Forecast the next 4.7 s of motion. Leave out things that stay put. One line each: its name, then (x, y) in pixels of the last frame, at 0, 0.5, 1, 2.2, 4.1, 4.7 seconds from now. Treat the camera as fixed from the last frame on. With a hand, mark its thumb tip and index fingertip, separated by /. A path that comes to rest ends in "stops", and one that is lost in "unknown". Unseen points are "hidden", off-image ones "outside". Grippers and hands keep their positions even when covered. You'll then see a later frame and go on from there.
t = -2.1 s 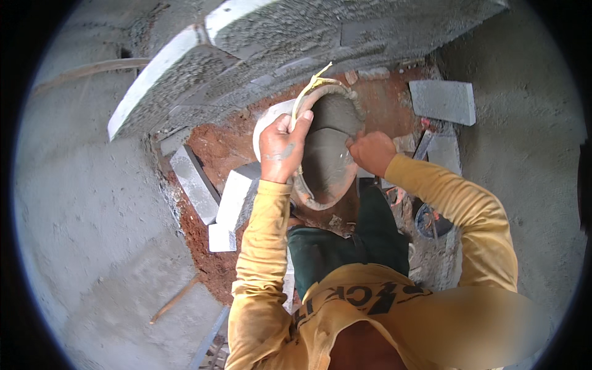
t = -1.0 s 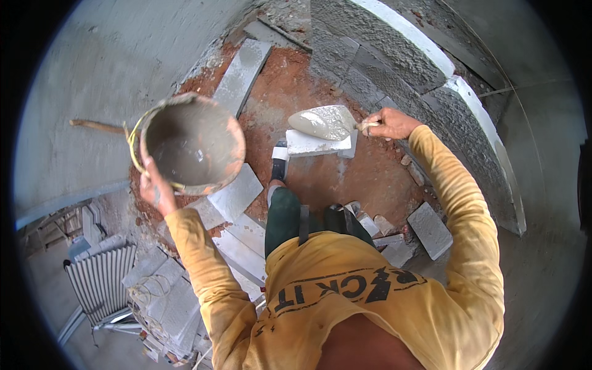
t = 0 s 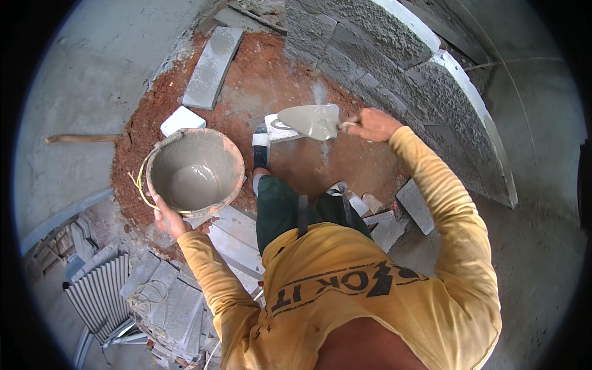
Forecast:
mortar bucket with yellow rope handle: (195, 173) (204, 175) (208, 170) (206, 150) (250, 95) hidden
masonry trowel: (316, 122) (358, 134) (312, 155) (372, 117) hidden hidden
large light grey concrete block: (291, 128) (291, 128) (291, 128) (291, 128) (305, 148) (428, 102)
left hand: (156, 196)/(163, 193) (165, 192)/(171, 189) (165, 186)/(170, 184) (172, 169)/(180, 168) (285, 143)/(282, 131) (403, 156)/(421, 79)
right hand: (348, 131)/(355, 129) (383, 151)/(378, 149) (339, 176)/(338, 170) (388, 137)/(389, 140) (340, 151)/(334, 148) (410, 156)/(396, 135)

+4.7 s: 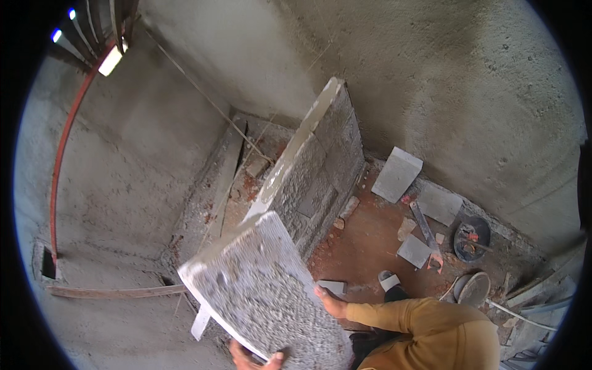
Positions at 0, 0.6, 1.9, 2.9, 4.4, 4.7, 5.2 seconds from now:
large light grey concrete block: (264, 296) (163, 179) (282, 111) (300, 99) (287, 126) (298, 132) (299, 132)
left hand: (281, 357)/(243, 338) (150, 264)/(106, 226) (274, 103)/(259, 88) (299, 99)/(281, 85) (276, 203)/(245, 197) (290, 199)/(273, 191) (289, 197)/(278, 192)
right hand: (314, 288)/(308, 286) (227, 179)/(221, 182) (299, 141)/(296, 155) (319, 91)/(327, 92) (296, 75)/(304, 64) (301, 78)/(310, 65) (303, 78)/(311, 65)

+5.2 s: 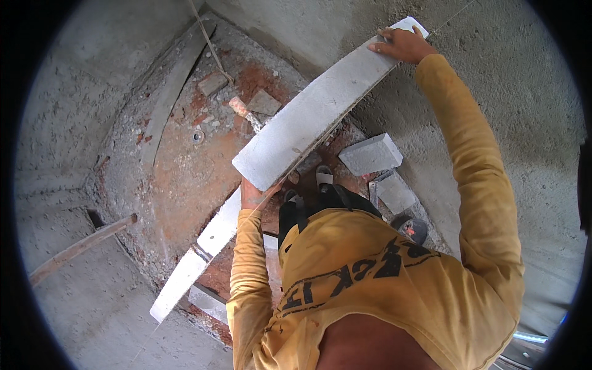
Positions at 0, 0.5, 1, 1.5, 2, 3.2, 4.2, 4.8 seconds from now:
large light grey concrete block: (324, 108) (326, 109) (325, 100) (327, 99) (322, 103) (373, 89) (415, 132) (415, 132)
left hand: (277, 182)/(261, 167) (282, 184)/(268, 168) (279, 190)/(265, 170) (280, 187)/(268, 172) (278, 187)/(267, 172) (254, 174)/(235, 164) (259, 247)/(254, 247) (274, 260)/(261, 258)
right hand: (370, 48)/(382, 33) (373, 50)/(383, 34) (356, 60)/(362, 44) (358, 61)/(364, 45) (357, 60)/(363, 46) (390, 249)/(387, 250) (380, 289)/(377, 294) (366, 295)/(364, 298)

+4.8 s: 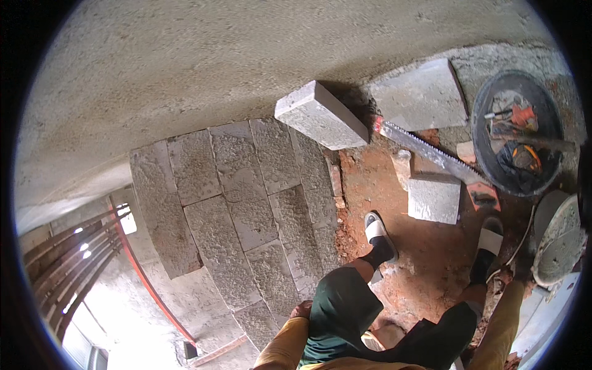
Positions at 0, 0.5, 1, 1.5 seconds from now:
left hand: (314, 304)/(308, 303) (321, 307)/(316, 304) (329, 305)/(325, 302) (330, 274)/(325, 267)
right hand: (545, 290)/(546, 294) (553, 287)/(556, 290) (557, 270)/(559, 271) (526, 284)/(523, 297)

